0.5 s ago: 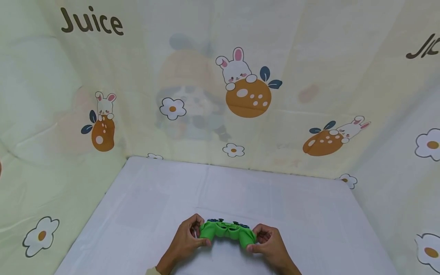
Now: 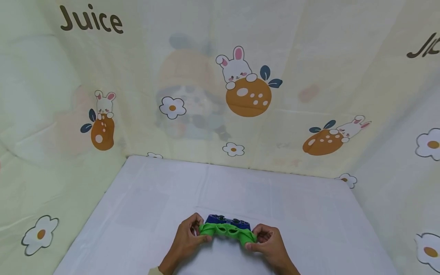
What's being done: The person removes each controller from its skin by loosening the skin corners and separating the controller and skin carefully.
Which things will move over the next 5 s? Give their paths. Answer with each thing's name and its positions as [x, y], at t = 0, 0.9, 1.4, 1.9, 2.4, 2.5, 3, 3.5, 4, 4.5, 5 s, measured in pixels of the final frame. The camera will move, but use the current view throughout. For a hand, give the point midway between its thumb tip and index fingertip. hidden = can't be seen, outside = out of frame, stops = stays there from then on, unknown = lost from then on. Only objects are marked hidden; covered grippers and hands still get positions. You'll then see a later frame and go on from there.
green silicone controller skin: [228, 231] [227, 233] [230, 238] [229, 240] [229, 242] [229, 242] [229, 244] [229, 239] stops
dark blue game controller: [228, 222] [224, 208] stops
left hand: [216, 229] [220, 226] [219, 230] [216, 230] [216, 234] [216, 235] [217, 237] [213, 241] [221, 244] [249, 252] [251, 252]
right hand: [256, 238] [250, 235] [251, 231] [234, 222] [229, 221] [228, 223] [227, 224] [230, 219] [252, 222] [258, 229] [256, 231]

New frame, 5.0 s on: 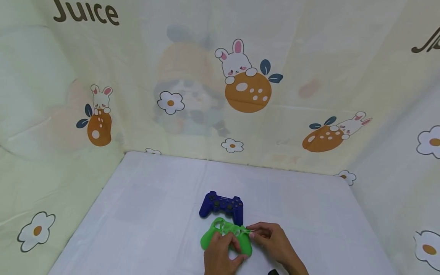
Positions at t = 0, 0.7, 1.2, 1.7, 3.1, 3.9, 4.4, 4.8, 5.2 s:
green silicone controller skin: [228, 235] [226, 234] [227, 235] [227, 236] [230, 237] [227, 227] [200, 201] [171, 192] [162, 195]
left hand: [250, 249] [247, 249] [245, 251] [215, 228] [221, 231] [213, 223] [186, 202] [161, 192] [154, 193]
right hand: [254, 228] [254, 229] [256, 224] [259, 237] [249, 237] [252, 229] [226, 203] [196, 195] [185, 198]

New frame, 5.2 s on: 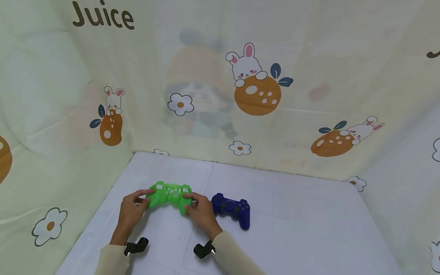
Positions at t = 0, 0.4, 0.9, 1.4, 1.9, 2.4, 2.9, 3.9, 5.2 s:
dark blue game controller: [230, 208] [230, 208] [230, 208] [230, 208] [230, 208] [230, 208] [231, 206] [253, 213] [251, 215]
left hand: [161, 193] [161, 196] [161, 196] [179, 190] [216, 193] [229, 199] [230, 202] [248, 209] [249, 211]
right hand: [192, 200] [189, 201] [190, 203] [197, 193] [230, 187] [243, 198] [247, 205] [270, 214] [270, 216]

